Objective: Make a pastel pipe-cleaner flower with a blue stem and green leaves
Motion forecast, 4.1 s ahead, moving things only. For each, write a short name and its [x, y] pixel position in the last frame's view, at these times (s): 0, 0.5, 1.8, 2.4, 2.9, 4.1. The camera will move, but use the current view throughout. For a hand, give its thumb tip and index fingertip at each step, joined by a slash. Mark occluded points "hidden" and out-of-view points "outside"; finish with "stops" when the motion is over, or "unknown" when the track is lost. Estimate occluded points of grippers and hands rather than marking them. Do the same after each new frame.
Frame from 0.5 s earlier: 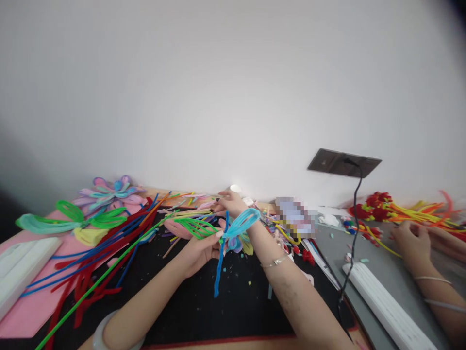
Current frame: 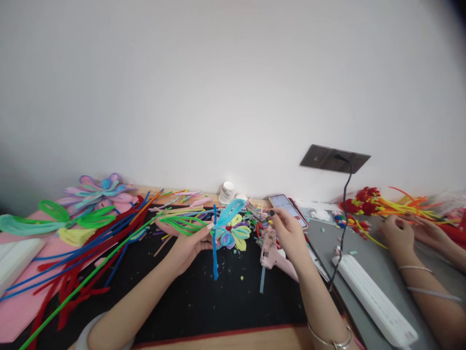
blue pipe-cleaner stem with green and light-blue leaves: [213, 228] [209, 225] [227, 237] [235, 238] [235, 253] [239, 240]
left hand: [212, 226]/[217, 227] [207, 223]/[210, 222] [227, 237]/[228, 242] [225, 237]/[227, 245] [208, 265]/[203, 274] [205, 240]/[185, 218]
right hand: [272, 214]/[267, 210] [289, 253]/[286, 240] [230, 235]/[228, 235] [240, 230]/[236, 231] [234, 244]/[235, 245] [247, 233]/[246, 234]

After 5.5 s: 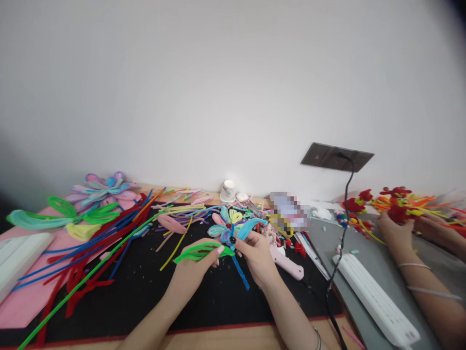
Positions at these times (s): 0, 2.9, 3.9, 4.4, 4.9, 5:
blue pipe-cleaner stem with green and light-blue leaves: [230, 247] [298, 225] [266, 239] [253, 242] [240, 245] [238, 243]
pastel multicolored pipe-cleaner flower head: [227, 225] [227, 225] [232, 222] [217, 209] stops
left hand: [221, 245]/[221, 252] [150, 200]/[149, 203] [229, 229]/[224, 222] [211, 212]/[214, 212] stops
right hand: [233, 240]/[231, 239] [301, 223]/[303, 225] [275, 229]/[273, 227] unknown

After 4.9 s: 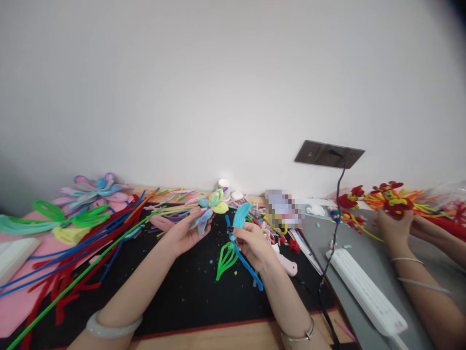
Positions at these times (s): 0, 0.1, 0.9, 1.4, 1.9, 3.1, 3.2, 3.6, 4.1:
blue pipe-cleaner stem with green and light-blue leaves: [234, 243] [231, 242] [231, 243] [230, 243] [231, 241] [227, 226] stops
pastel multicolored pipe-cleaner flower head: [209, 208] [210, 207] [215, 207] [215, 207] [198, 197] [198, 200] [198, 200] [200, 202] [206, 205]
pink hot glue gun: [281, 258] [281, 258] [281, 258] [281, 258] [281, 258] [266, 248] [266, 248] [277, 228] [268, 219]
left hand: [203, 211]/[207, 210] [204, 211]/[207, 210] [214, 213]/[212, 209] [216, 215]/[214, 210] [200, 204]/[197, 202] [192, 205]/[194, 201] [192, 205]/[195, 201] [194, 206]/[198, 203] [200, 211]/[206, 207]

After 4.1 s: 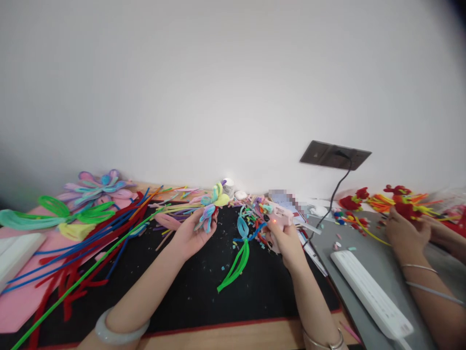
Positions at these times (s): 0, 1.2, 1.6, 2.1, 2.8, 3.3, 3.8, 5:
pastel multicolored pipe-cleaner flower head: [213, 204] [232, 203] [207, 192] [203, 193] [213, 202] stops
pink hot glue gun: [275, 220] [264, 213] [292, 204] [290, 207] [259, 222] [257, 224] stops
left hand: [205, 210]/[211, 206] [227, 211]/[232, 208] [201, 199]/[200, 197] [198, 198]/[202, 197] [208, 207]/[207, 206] [214, 211]/[213, 209] stops
right hand: [267, 219]/[267, 227] [261, 206]/[253, 209] [292, 198]/[285, 201] [293, 202]/[287, 206] [251, 227]/[251, 240] [247, 230]/[247, 246] stops

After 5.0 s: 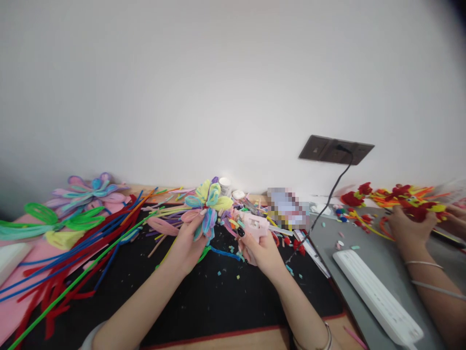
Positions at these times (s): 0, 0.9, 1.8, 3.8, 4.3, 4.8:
blue pipe-cleaner stem with green and light-blue leaves: [210, 249] [210, 249] [210, 249] [202, 233] [206, 232] [199, 234]
pastel multicolored pipe-cleaner flower head: [208, 206] [203, 205] [195, 207] [185, 198] stops
pink hot glue gun: [252, 228] [273, 210] hidden [271, 239] stops
left hand: [207, 212]/[206, 213] [199, 213]/[198, 214] [186, 214]/[187, 209] [186, 200]/[185, 205] [190, 204]/[187, 208] [189, 204]/[187, 204]
right hand: [239, 234]/[242, 249] [265, 217]/[262, 223] [235, 232]/[228, 234] [202, 214]/[201, 209] [203, 215]/[199, 207] [203, 221]/[197, 216]

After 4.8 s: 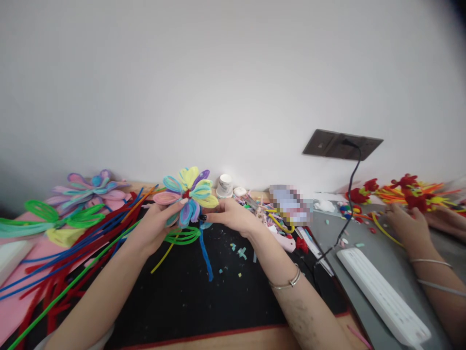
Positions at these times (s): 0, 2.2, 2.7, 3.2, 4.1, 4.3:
blue pipe-cleaner stem with green and light-blue leaves: [199, 232] [197, 223] [206, 218] [207, 225] stops
pastel multicolored pipe-cleaner flower head: [186, 195] [177, 192] [180, 193] [186, 197] stops
left hand: [189, 201]/[187, 202] [183, 199]/[177, 198] [184, 200]/[180, 196] [189, 204]/[185, 209] [194, 206]/[192, 210] [193, 206]/[190, 207]
right hand: [203, 218]/[197, 214] [198, 217]/[205, 222] [205, 210]/[211, 216] [204, 215]/[207, 217] [207, 214]/[208, 212] [206, 211]/[206, 209]

